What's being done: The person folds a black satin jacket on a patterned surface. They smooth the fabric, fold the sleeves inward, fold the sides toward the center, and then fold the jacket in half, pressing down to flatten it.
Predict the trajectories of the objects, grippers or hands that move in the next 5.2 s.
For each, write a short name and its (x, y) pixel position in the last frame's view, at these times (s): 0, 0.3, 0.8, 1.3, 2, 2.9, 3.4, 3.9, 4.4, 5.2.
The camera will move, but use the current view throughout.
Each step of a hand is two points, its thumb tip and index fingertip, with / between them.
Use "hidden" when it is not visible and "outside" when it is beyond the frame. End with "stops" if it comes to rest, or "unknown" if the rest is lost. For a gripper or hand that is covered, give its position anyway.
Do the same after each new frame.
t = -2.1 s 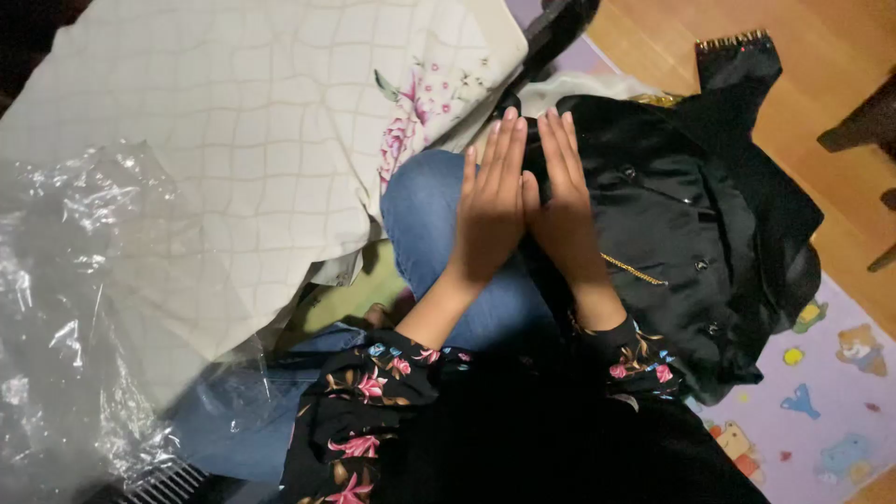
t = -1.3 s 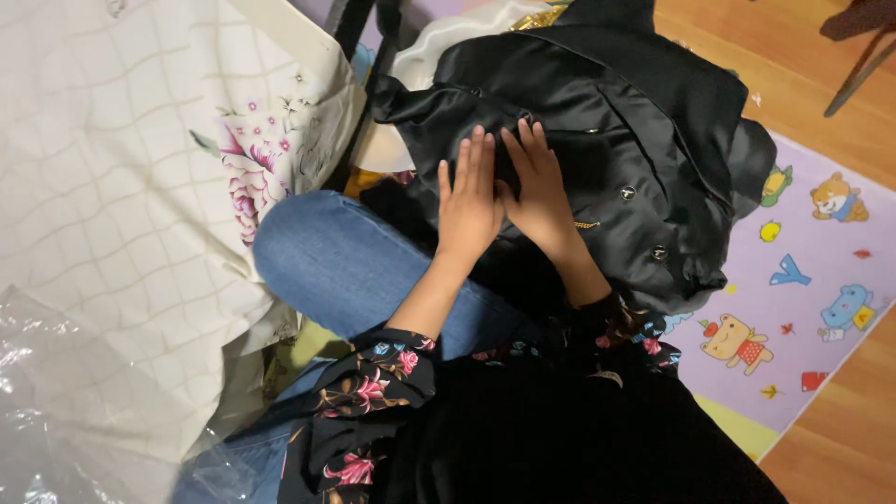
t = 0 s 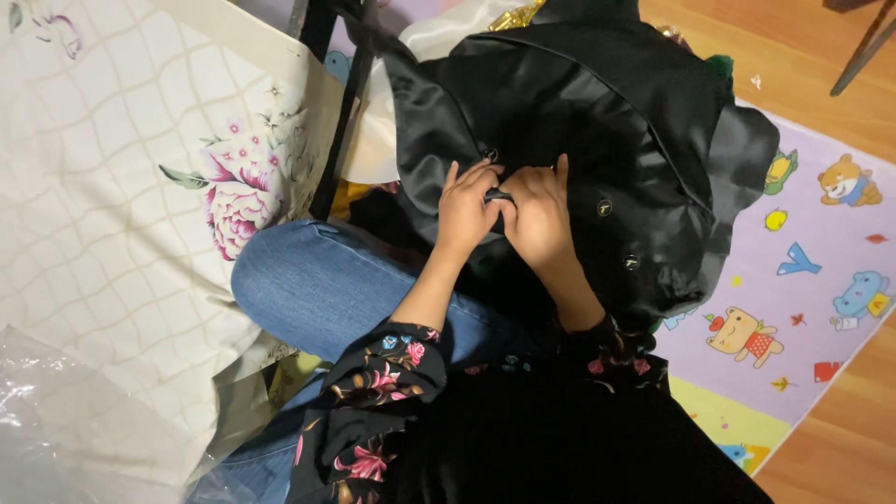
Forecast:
black satin jacket: (553, 161) (545, 171) (520, 201) hidden hidden hidden outside outside outside outside
clear plastic bag: (70, 427) (70, 427) (70, 427) (70, 427) (70, 427) (70, 427) (70, 427) (70, 427) outside outside
left hand: (501, 200)/(496, 190) (479, 172)/(468, 186) (445, 150)/(439, 155) (426, 204)/(408, 181) (447, 239)/(387, 217) (227, 312)/(212, 289) (171, 325)/(84, 332) (162, 390)/(88, 420) (124, 473)/(79, 473) outside
right hand: (489, 197)/(503, 189) (481, 195)/(484, 150) (471, 218)/(509, 139) (504, 208)/(507, 213) (430, 291)/(425, 304) (13, 354)/outside (6, 379)/outside outside outside outside

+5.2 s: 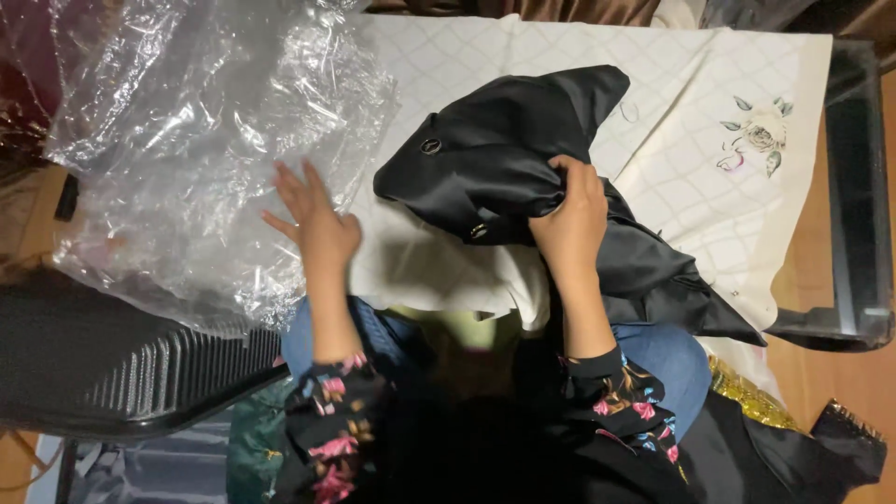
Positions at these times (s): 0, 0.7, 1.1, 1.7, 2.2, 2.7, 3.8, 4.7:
black satin jacket: (532, 168) (534, 155) (585, 152) (569, 162) (588, 126) (543, 141) (550, 138) (522, 136)
clear plastic bag: (217, 154) (288, 119) stops
left hand: (343, 220)/(303, 162) (539, 170)/(487, 142) (581, 227)/(568, 127) (523, 167)/(538, 193) (531, 179)/(562, 167) (548, 167)/(535, 166) (573, 190)/(546, 191) (468, 152)/(456, 150)
right hand: (543, 192)/(552, 163) (648, 251)/(640, 222) (634, 196)/(633, 179) (652, 226)/(597, 232) (795, 108)/(793, 92) (575, 254)/(611, 238) (668, 191)/(697, 143) (550, 223)/(547, 197)

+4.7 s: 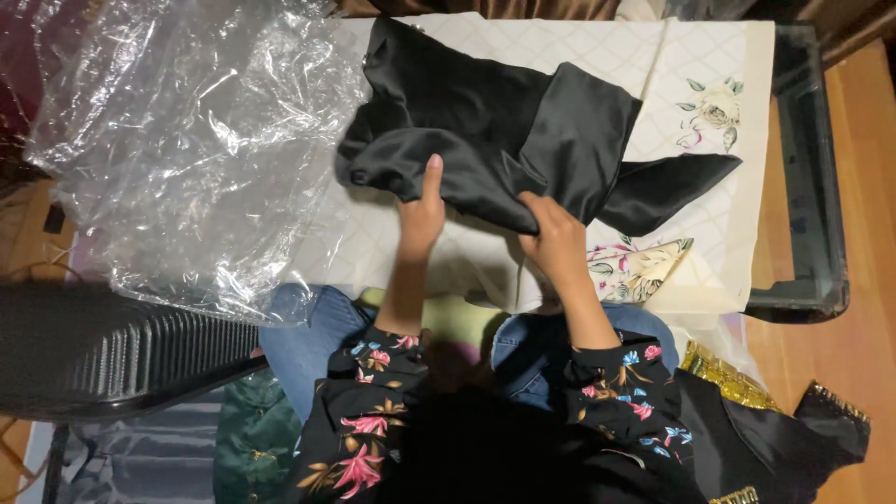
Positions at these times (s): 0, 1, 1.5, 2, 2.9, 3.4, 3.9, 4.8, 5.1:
black satin jacket: (490, 140) (450, 147) (450, 151) (450, 151) (444, 150) (480, 122) (489, 125) (475, 115) (469, 114)
left hand: (436, 158)/(426, 156) (436, 178)/(411, 199) (479, 209)/(456, 195) (503, 231)/(404, 229) (485, 107)/(488, 98) (525, 113)/(525, 83) (402, 180)/(354, 208) (404, 156)/(327, 163) (434, 190)/(408, 165)
right hand: (524, 225)/(518, 199) (482, 257)/(486, 234) (521, 242)/(508, 214) (524, 240)/(521, 228) (541, 218)/(555, 198) (522, 214)/(535, 167) (549, 184)/(562, 206) (474, 237)/(461, 203) (473, 267)/(459, 209)

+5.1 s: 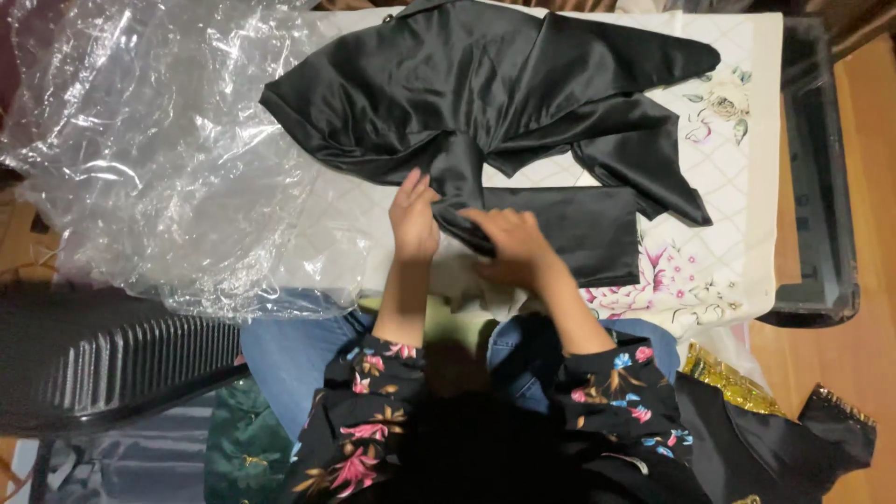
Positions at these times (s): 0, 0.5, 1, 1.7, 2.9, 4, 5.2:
left hand: (440, 193)/(414, 170) (454, 194)/(437, 184) (458, 177)/(445, 181) (394, 151)/(338, 123) (470, 188)/(418, 159) (616, 129)/(648, 88) (433, 184)/(410, 168)
right hand: (479, 271)/(465, 212) (523, 219)/(526, 170) (606, 201)/(597, 204) (528, 236)/(525, 202) (594, 180)/(592, 181) (585, 182)/(602, 164) (504, 262)/(500, 222)

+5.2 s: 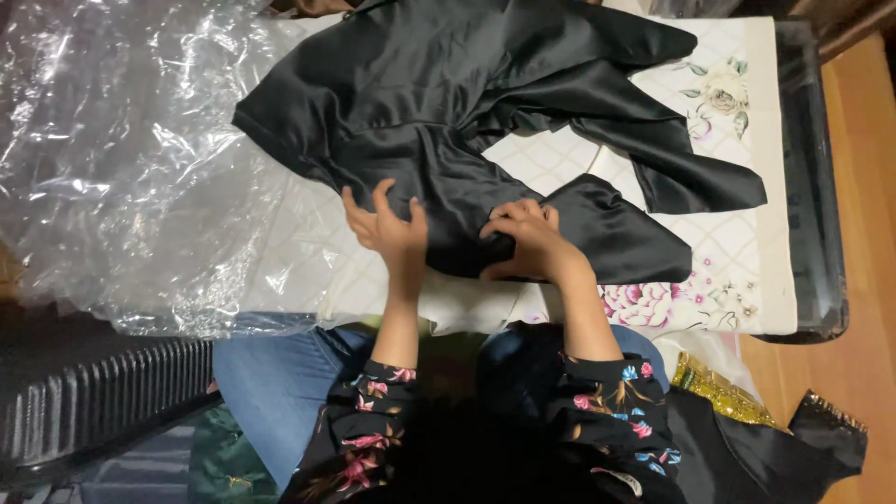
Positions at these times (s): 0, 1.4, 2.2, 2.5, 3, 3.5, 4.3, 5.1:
black satin jacket: (448, 126) (474, 111) (510, 113) (499, 105) (510, 86) stops
left hand: (417, 201)/(393, 186) (554, 228)/(573, 204) (531, 240)/(549, 199) (569, 236)/(576, 201) (572, 173)/(571, 138) (647, 221)/(671, 191) (676, 231)/(706, 204) (668, 215)/(689, 182)
right hand: (490, 279)/(485, 238) (662, 232)/(657, 208) (674, 279)/(673, 268) (665, 277)/(668, 238) (645, 281)/(666, 244) (653, 221)/(679, 191) (693, 219)/(720, 194) (709, 224)/(752, 206)

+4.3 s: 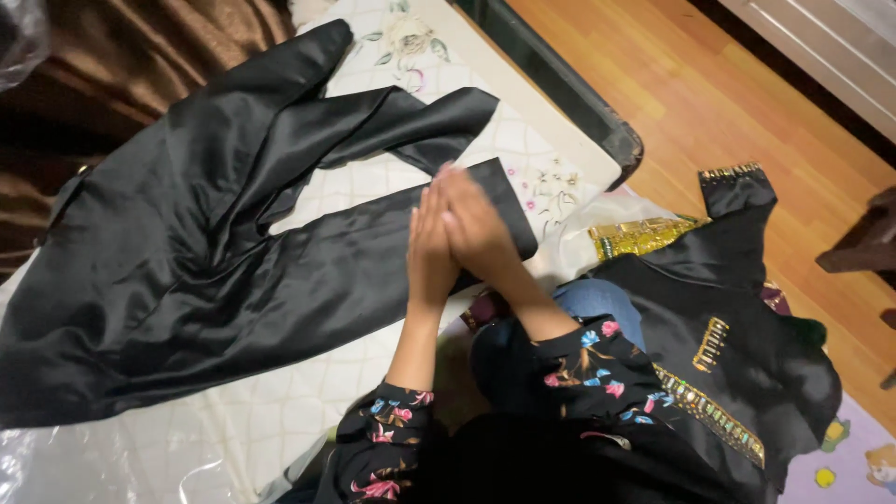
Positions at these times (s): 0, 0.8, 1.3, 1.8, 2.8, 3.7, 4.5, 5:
left hand: (450, 222)/(447, 185) (434, 216)/(421, 181) (437, 221)/(421, 186) (450, 219)/(441, 185) (428, 239)/(413, 202) (394, 244)/(370, 213) (357, 255)/(337, 226) (354, 280)/(349, 251)
right hand: (444, 211)/(441, 177) (467, 193)/(478, 154) (451, 209)/(452, 170) (447, 218)/(443, 184) (460, 215)/(458, 177) (455, 214)/(451, 177) (391, 249)/(380, 213) (366, 271)/(348, 238)

